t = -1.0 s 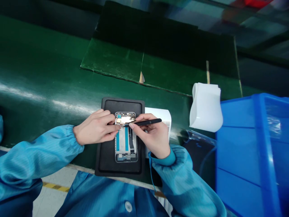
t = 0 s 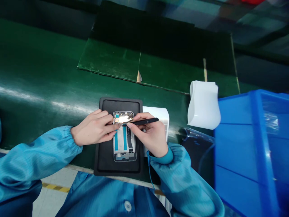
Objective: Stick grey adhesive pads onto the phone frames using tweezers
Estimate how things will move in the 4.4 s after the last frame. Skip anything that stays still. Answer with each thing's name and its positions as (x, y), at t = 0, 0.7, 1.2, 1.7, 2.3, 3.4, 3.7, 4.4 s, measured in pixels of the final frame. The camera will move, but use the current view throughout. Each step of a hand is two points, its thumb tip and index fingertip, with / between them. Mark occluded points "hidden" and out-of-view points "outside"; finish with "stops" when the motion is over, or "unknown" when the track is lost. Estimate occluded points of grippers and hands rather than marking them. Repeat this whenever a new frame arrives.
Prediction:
black tweezers: (143, 122) (145, 120) (145, 120) (145, 120) (178, 137) (259, 192) (245, 175) (245, 176)
black tray with phone frame: (119, 137) (119, 137) (119, 137) (119, 137) (121, 143) (124, 144) stops
left hand: (115, 131)/(118, 127) (115, 134)/(118, 128) (116, 135)/(119, 126) (116, 136)/(118, 130) (112, 116)/(114, 103) (195, 145)/(200, 135) (198, 142)/(197, 138) (205, 144)/(198, 146)
right hand: (129, 123)/(133, 119) (131, 121)/(137, 117) (130, 122)/(137, 117) (130, 122)/(136, 117) (157, 137)/(157, 132) (235, 173)/(239, 172) (227, 161)/(228, 157) (225, 161)/(228, 158)

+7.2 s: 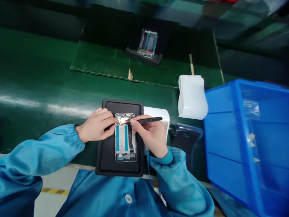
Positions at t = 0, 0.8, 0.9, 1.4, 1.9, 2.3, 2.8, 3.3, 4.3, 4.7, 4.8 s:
black tweezers: (145, 121) (144, 120) (144, 120) (144, 121) (144, 121) (145, 121) (151, 118) (154, 120) (143, 124) (160, 130) (188, 143)
black tray with phone frame: (121, 138) (121, 138) (121, 138) (121, 138) (121, 138) (121, 138) (122, 138) (81, 127) outside outside hidden
black tray with phone frame: (149, 41) (149, 41) (149, 41) (149, 41) (149, 41) (149, 41) (149, 41) (149, 41) (147, 40) (106, 63) (100, 64)
left hand: (115, 124)/(118, 123) (117, 125)/(118, 123) (116, 125)/(118, 123) (116, 124)/(119, 123) (117, 126)/(120, 123) (117, 130)/(121, 124) (108, 116)/(100, 115) (62, 103)/(54, 108) (129, 58)/(127, 53) (87, 65)/(79, 56) (76, 65)/(65, 53)
right hand: (131, 120)/(133, 120) (130, 119)/(131, 120) (130, 119)/(131, 120) (130, 120)/(131, 120) (130, 120)/(131, 120) (131, 120)/(132, 120) (142, 115)/(141, 115) (143, 117)/(142, 116) (135, 124)/(131, 121) (150, 128)/(145, 124) (172, 141)/(165, 134)

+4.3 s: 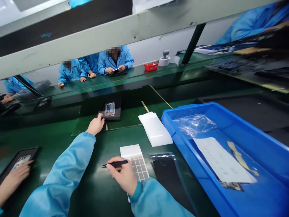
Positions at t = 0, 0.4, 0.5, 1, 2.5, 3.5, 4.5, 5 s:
black tweezers: (116, 163) (120, 164) (130, 167) (161, 174) (144, 169) (143, 174) (136, 172) (111, 153)
black tray with phone frame: (110, 109) (92, 126) (89, 127) (95, 180) (100, 173) stops
small grey adhesive pad: hidden hidden hidden hidden hidden (123, 177) (118, 175) (98, 161)
left hand: (103, 120)/(103, 117) (80, 131)/(76, 128) (74, 133)/(69, 129) (92, 146)/(96, 140) (127, 175)/(127, 165) (123, 173)/(125, 174) (104, 159)/(108, 155) (92, 160)/(94, 157)
right hand: (107, 164)/(107, 163) (110, 163)/(111, 162) (118, 168)/(119, 165) (149, 171)/(149, 167) (135, 169)/(135, 167) (132, 175)/(133, 173) (127, 172)/(128, 172) (103, 154)/(107, 155)

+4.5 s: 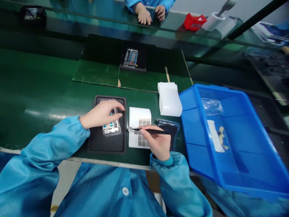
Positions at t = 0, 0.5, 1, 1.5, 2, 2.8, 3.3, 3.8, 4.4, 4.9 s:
black tweezers: (152, 131) (128, 110) (122, 105) stops
small grey adhesive pad: (130, 129) (111, 114) (106, 109) (107, 109) (107, 109) (106, 109) (106, 109) (106, 109) hidden hidden
left hand: (120, 114)/(123, 110) (101, 111)/(103, 110) (102, 111)/(104, 109) (102, 111)/(104, 109) (102, 112)/(104, 109) (102, 111)/(104, 109) (102, 111)/(104, 109) (102, 112)/(105, 109) (103, 114)/(106, 112) (104, 117)/(108, 112)
right hand: (141, 129)/(141, 128) (119, 109)/(120, 110) (113, 105)/(117, 106) (113, 106)/(116, 107) (113, 106)/(116, 107) (112, 106)/(116, 107) (113, 107)/(116, 107) (112, 106)/(116, 107) (113, 106)/(117, 107) (115, 105)/(118, 106)

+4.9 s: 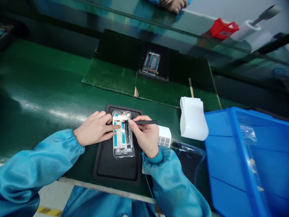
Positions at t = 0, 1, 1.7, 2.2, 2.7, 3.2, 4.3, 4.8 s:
black tweezers: (141, 122) (168, 129) (164, 142) (161, 141) (200, 140) (194, 154) (175, 163) (182, 165)
black tray with phone frame: (119, 143) (106, 144) (29, 130) hidden hidden hidden hidden hidden
black tray with phone frame: (154, 62) (154, 62) (154, 62) (149, 59) (110, 72) (114, 136) (122, 138) (122, 138)
left hand: (115, 133)/(120, 126) (91, 111)/(92, 98) (140, 82)/(140, 73) (135, 70)/(132, 69) (86, 66)/(85, 59) (126, 105)/(132, 102) (147, 156)/(154, 145) (148, 155)/(152, 146)
right hand: (130, 121)/(133, 121) (158, 126)/(156, 125) (156, 138)/(156, 137) (157, 138)/(153, 138) (194, 133)/(185, 125) (179, 151)/(177, 145) (162, 159)/(162, 156) (167, 159)/(169, 159)

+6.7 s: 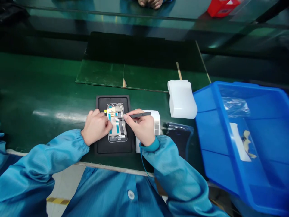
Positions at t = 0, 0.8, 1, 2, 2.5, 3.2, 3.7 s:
black tweezers: (136, 115) (130, 113) (130, 113) (129, 115) (134, 114) (134, 114) (141, 110)
small grey adhesive pad: (117, 119) (113, 115) (113, 115) (115, 115) hidden hidden hidden
left hand: (108, 120)/(104, 127) (109, 120)/(106, 124) (109, 120)/(106, 124) (110, 121)/(113, 115) (111, 123)/(115, 115) (111, 123)/(114, 117) (98, 113)/(97, 109)
right hand: (125, 115)/(127, 116) (119, 113)/(121, 114) (119, 113)/(121, 114) (120, 114)/(121, 115) (122, 112)/(124, 113) (122, 113)/(124, 113) (131, 106)/(134, 107)

